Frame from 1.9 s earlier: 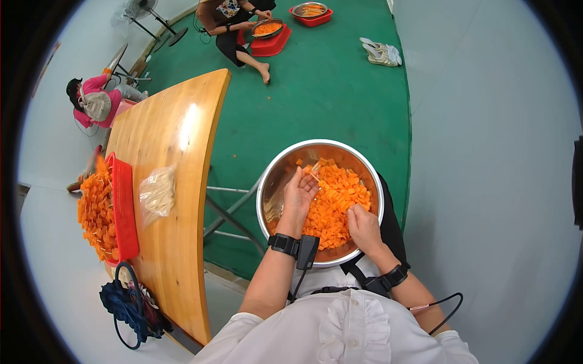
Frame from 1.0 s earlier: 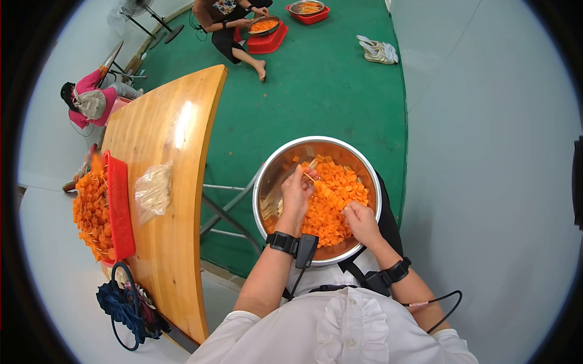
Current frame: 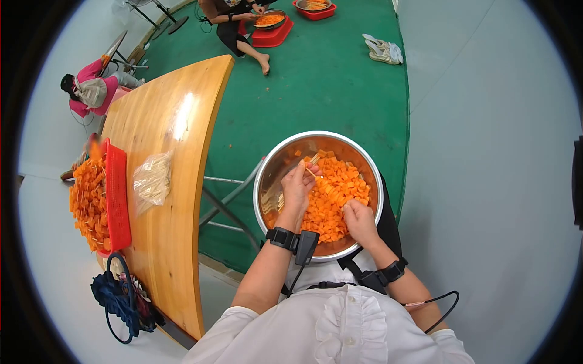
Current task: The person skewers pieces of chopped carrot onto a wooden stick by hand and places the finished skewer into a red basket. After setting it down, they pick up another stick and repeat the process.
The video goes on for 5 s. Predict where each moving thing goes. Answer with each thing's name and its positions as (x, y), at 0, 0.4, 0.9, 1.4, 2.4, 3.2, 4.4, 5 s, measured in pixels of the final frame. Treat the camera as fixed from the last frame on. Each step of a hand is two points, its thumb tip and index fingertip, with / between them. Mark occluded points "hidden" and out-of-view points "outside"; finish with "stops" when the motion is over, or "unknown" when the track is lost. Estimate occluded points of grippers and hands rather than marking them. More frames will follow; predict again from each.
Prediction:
wooden skewer with carrot pieces: (328, 188) (326, 191) (329, 186) (335, 178) (337, 180) (330, 188) stops
left hand: (301, 162)/(310, 164) (300, 162)/(310, 165) (309, 161)/(318, 165) (292, 159)/(298, 157) (313, 184)/(312, 175) (305, 173)/(302, 164) (302, 176)/(302, 163) (300, 177)/(304, 165)

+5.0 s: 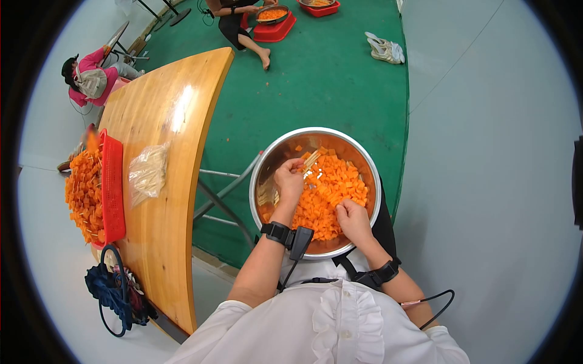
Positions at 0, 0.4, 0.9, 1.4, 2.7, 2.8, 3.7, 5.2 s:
wooden skewer with carrot pieces: (323, 186) (327, 187) (330, 183) (326, 187) (335, 173) (335, 174) (325, 186) (324, 187)
left hand: (297, 173)/(301, 161) (297, 172)/(300, 158) (297, 158)/(300, 157) (299, 159)/(306, 164) (305, 167)/(305, 165) (312, 178)/(312, 172) (297, 162)/(298, 159) (297, 158)/(301, 160)
right hand: (339, 205)/(339, 211) (344, 203)/(347, 208) (347, 201)/(348, 204) (343, 202)/(345, 206) (349, 196)/(345, 200) (349, 196)/(345, 201) (345, 203)/(344, 210) (343, 204)/(344, 208)

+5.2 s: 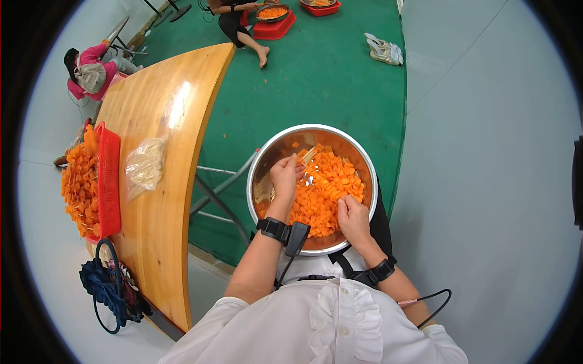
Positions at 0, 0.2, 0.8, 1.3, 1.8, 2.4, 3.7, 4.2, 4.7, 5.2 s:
wooden skewer with carrot pieces: (322, 183) (321, 182) (323, 184) (322, 182) (325, 177) (332, 172) (326, 181) stops
left hand: (295, 154)/(299, 156) (297, 155)/(303, 160) (300, 156)/(308, 162) (304, 157)/(311, 163) (302, 155)/(310, 161) (310, 178)/(311, 176) (297, 161)/(296, 154) (294, 159)/(295, 152) (298, 160)/(300, 153) (301, 164)/(305, 154)

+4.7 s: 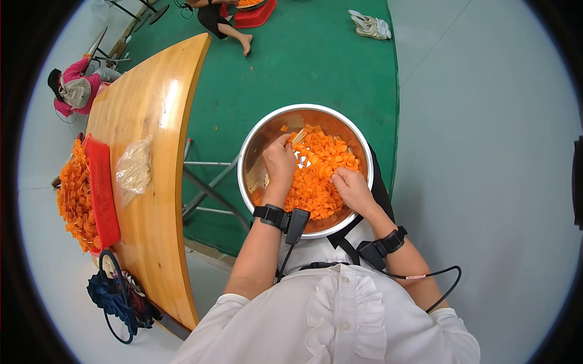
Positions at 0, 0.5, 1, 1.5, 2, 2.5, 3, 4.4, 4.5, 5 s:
wooden skewer with carrot pieces: (314, 158) (316, 159) (316, 159) (325, 144) (325, 146) (321, 150) (318, 151) stops
left hand: (288, 143)/(289, 135) (291, 146)/(294, 136) (291, 151)/(297, 139) (298, 154)/(300, 148) (307, 158)/(306, 154) (283, 132)/(284, 127) (288, 133)/(290, 127) (283, 133)/(287, 130) stops

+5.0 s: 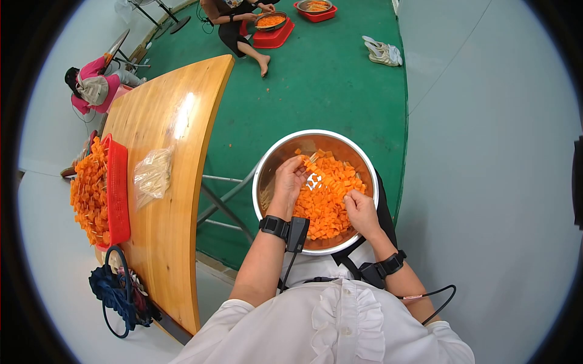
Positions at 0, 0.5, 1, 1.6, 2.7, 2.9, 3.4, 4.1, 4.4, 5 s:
left hand: (298, 157)/(302, 156) (301, 158)/(306, 156) (304, 159)/(309, 156) (300, 154)/(307, 148) (309, 180)/(309, 178) (308, 171)/(307, 169) (300, 158)/(299, 153) stops

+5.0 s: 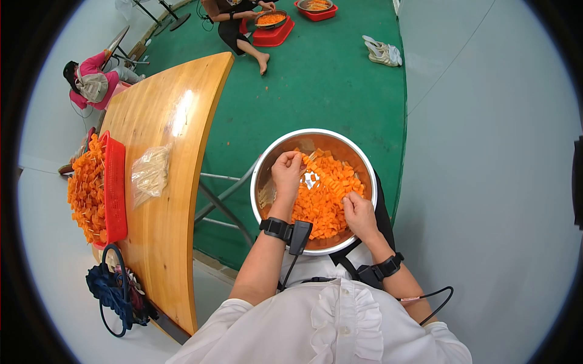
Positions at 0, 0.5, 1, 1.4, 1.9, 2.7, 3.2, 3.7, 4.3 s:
wooden skewer with carrot pieces: (325, 176) (327, 175) (323, 176) (322, 179) (317, 170) (295, 111) (101, 135) (64, 213) (88, 253)
left hand: (298, 153)/(300, 153) (298, 152)/(303, 151) (293, 150)/(307, 153) (295, 155)/(305, 159) (288, 152)/(303, 147) (336, 200)/(336, 197) (333, 210)/(336, 204) (354, 191)/(356, 186) (354, 192)/(357, 189)
right hand: (345, 199)/(348, 204) (347, 198)/(350, 203) (346, 197)/(348, 202) (342, 199)/(343, 205) (339, 194)/(335, 200) (322, 141)/(322, 144) (114, 138)/(123, 138) (67, 211)/(72, 204) (88, 253)/(89, 250)

